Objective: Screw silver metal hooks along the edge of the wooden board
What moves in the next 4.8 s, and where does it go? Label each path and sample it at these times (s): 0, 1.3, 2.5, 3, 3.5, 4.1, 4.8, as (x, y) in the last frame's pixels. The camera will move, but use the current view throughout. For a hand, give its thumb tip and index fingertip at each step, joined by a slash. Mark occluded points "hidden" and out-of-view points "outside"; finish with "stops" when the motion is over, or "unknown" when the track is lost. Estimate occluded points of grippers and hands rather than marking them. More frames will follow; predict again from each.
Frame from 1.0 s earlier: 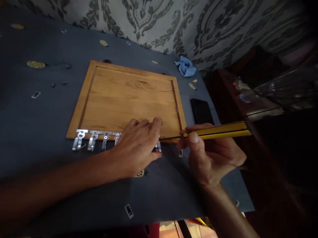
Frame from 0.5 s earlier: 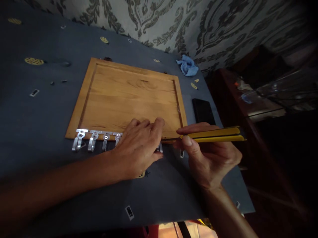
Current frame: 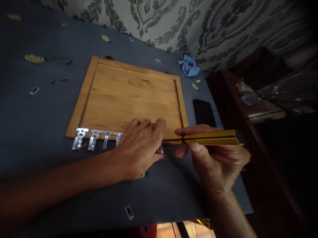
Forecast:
yellow-handled screwdriver: (204, 138) (207, 137) (205, 145) (205, 140) stops
left hand: (161, 151)/(162, 133) (159, 152)/(162, 133) (160, 151)/(161, 134) (160, 153)/(162, 133) (161, 151)/(161, 132) (153, 155)/(158, 124) (151, 153)/(156, 129)
right hand: (186, 142)/(181, 138) (199, 141)/(195, 130) (184, 145)/(184, 142) (197, 148)/(194, 128) (187, 138)/(186, 134) (190, 140)/(191, 137) (189, 139)/(190, 136)

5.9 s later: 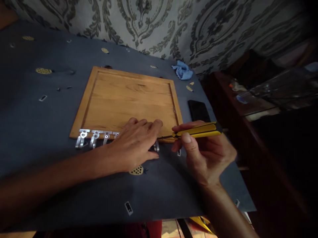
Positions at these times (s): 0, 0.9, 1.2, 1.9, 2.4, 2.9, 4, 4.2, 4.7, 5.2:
yellow-handled screwdriver: (192, 132) (222, 135) (202, 131) (193, 131) (190, 136) hidden (185, 121) (190, 121) (199, 126) (210, 129)
left hand: (158, 153)/(159, 132) (155, 148)/(157, 131) (155, 149)/(157, 132) (158, 150)/(157, 132) (157, 149)/(157, 132) (157, 149)/(157, 132) (157, 149)/(158, 132) (157, 146)/(157, 134) (157, 149)/(157, 132) (157, 149)/(157, 131)
right hand: (179, 132)/(179, 129) (210, 130)/(201, 130) (190, 128)/(187, 130) (177, 135)/(178, 126) (171, 136)/(172, 137) unknown

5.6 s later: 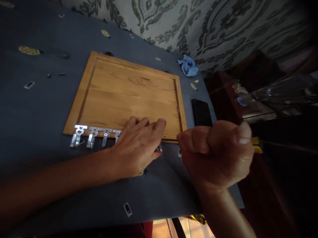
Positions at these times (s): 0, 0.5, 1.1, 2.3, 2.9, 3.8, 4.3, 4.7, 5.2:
yellow-handled screwdriver: (255, 145) (240, 141) (231, 137) (241, 138) (233, 131) (211, 121) (176, 112) (160, 111) (157, 112)
left hand: (160, 150)/(161, 133) (160, 149)/(161, 133) (158, 147)/(161, 133) (159, 149)/(161, 133) (163, 141)/(165, 118) (64, 80)/(64, 72) unknown
right hand: (244, 120)/(224, 153) (228, 117)/(214, 150) (220, 101)/(204, 147) (238, 111)/(209, 147) (286, 114)/(233, 131) (247, 118)/(221, 116) (184, 113)/(180, 109) (161, 116)/(159, 109) (173, 117)/(168, 112)

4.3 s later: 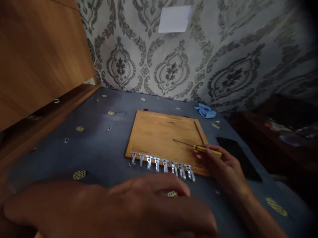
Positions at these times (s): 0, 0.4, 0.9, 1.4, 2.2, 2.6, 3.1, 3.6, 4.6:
yellow-handled screwdriver: (200, 148) (187, 148) (184, 148) stops
silver metal hook: (121, 113) (121, 113) (121, 113) (121, 113) (121, 113) (125, 113) (162, 157) (197, 185) (201, 176)
right hand: (205, 149)/(203, 147) (188, 151)/(186, 146) (198, 152)/(194, 148) (204, 151)/(200, 149) (207, 152)/(204, 149) (206, 151)/(203, 149) (180, 171)/(173, 160) (203, 200)/(200, 203) (206, 182)/(200, 186)

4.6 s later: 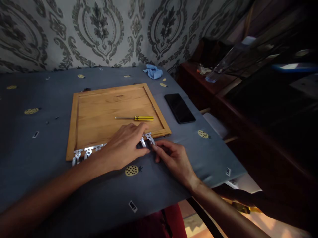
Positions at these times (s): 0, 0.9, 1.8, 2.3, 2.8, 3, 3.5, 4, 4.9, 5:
left hand: (146, 149)/(148, 132) (150, 146)/(149, 130) (151, 145)/(150, 127) (151, 145)/(150, 129) (148, 150)/(142, 130) (148, 151)/(139, 136) (146, 149)/(140, 139) (145, 149)/(140, 139) (136, 136)/(135, 128) (141, 148)/(137, 134)
right hand: (153, 145)/(151, 150) (153, 144)/(150, 149) (160, 144)/(152, 139) (160, 147)/(148, 141) stops

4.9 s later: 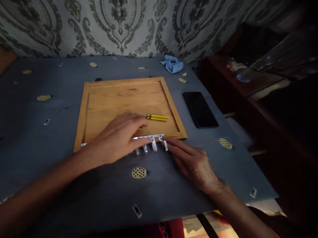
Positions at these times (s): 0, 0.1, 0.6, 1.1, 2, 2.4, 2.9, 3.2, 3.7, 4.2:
left hand: (148, 137)/(147, 128) (152, 151)/(148, 135) (149, 155)/(145, 142) (149, 155)/(146, 142) (145, 136)/(147, 127) (149, 139)/(150, 132) (162, 152)/(157, 137) (162, 153)/(155, 137) (163, 153)/(157, 137) (166, 150)/(159, 139)

